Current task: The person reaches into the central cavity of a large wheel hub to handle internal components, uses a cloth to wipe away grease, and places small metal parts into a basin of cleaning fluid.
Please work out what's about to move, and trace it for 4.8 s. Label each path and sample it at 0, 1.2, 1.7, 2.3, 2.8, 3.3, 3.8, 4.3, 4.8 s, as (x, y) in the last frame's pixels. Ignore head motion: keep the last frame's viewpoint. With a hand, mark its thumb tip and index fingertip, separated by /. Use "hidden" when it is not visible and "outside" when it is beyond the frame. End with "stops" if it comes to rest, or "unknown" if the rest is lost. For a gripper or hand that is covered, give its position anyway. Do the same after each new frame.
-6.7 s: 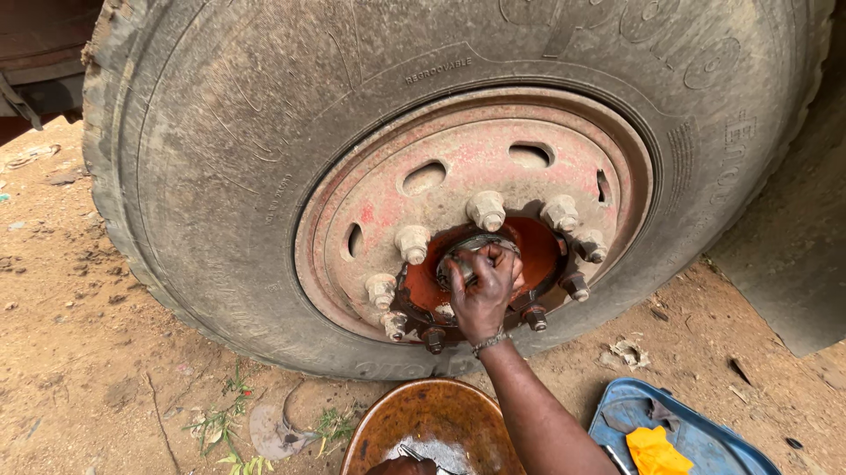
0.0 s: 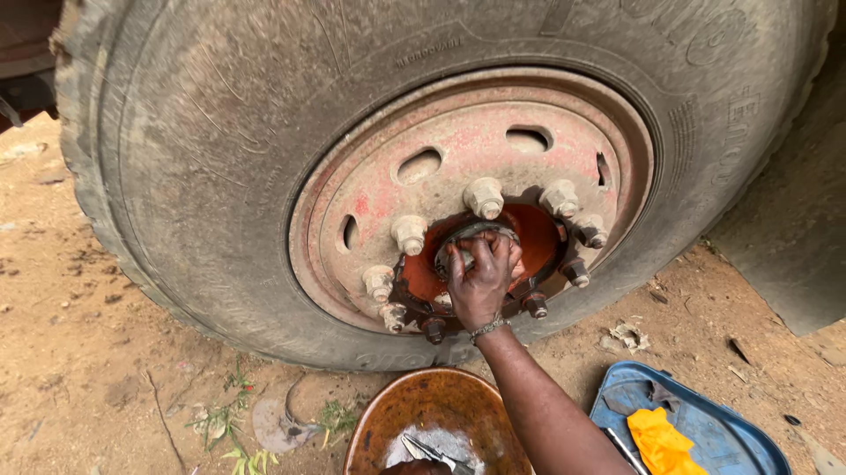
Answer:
small yellow cloth: hidden hidden outside outside (447, 471) outside outside outside (435, 468)
right hand: (455, 250)/(465, 247) (460, 246)/(474, 239) (457, 270)/(462, 255) (450, 272)/(450, 270) (445, 289)/(444, 287) (453, 267)/(451, 270) (452, 272)/(445, 278) stops

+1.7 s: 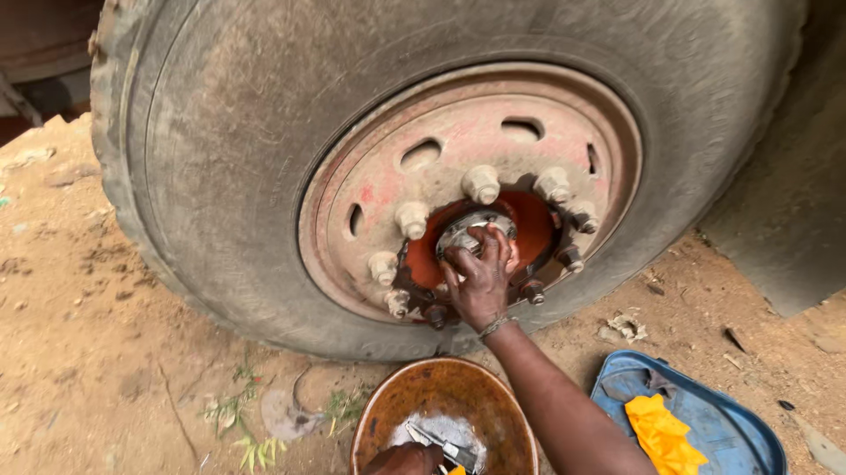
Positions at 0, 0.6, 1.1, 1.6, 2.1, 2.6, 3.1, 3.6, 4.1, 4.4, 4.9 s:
small yellow cloth: (456, 471) (448, 467) (442, 463) (434, 470) (440, 467) (437, 468) stops
left hand: (435, 473)/(438, 468) (438, 472)/(441, 462) (423, 471)/(428, 455) outside/(420, 459) outside/(420, 458) outside/(421, 459) (413, 469)/(414, 449) (409, 471)/(412, 450) (415, 472)/(413, 451) (410, 472)/(413, 453) outside/(411, 457)
right hand: (445, 265)/(449, 250) (439, 267)/(438, 265) (434, 283)/(433, 282) (442, 263)/(440, 265) (441, 267)/(434, 274) stops

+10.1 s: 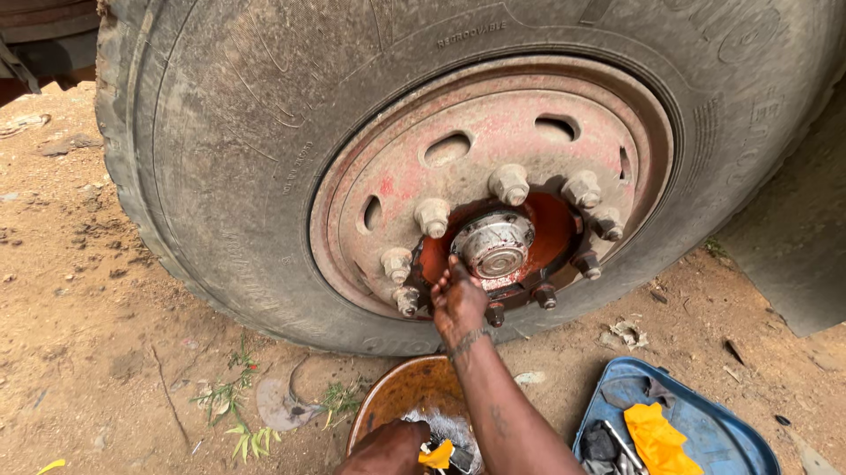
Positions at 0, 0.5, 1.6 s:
right hand: (454, 266)/(449, 270) (462, 266)/(450, 269) (478, 278)/(478, 287)

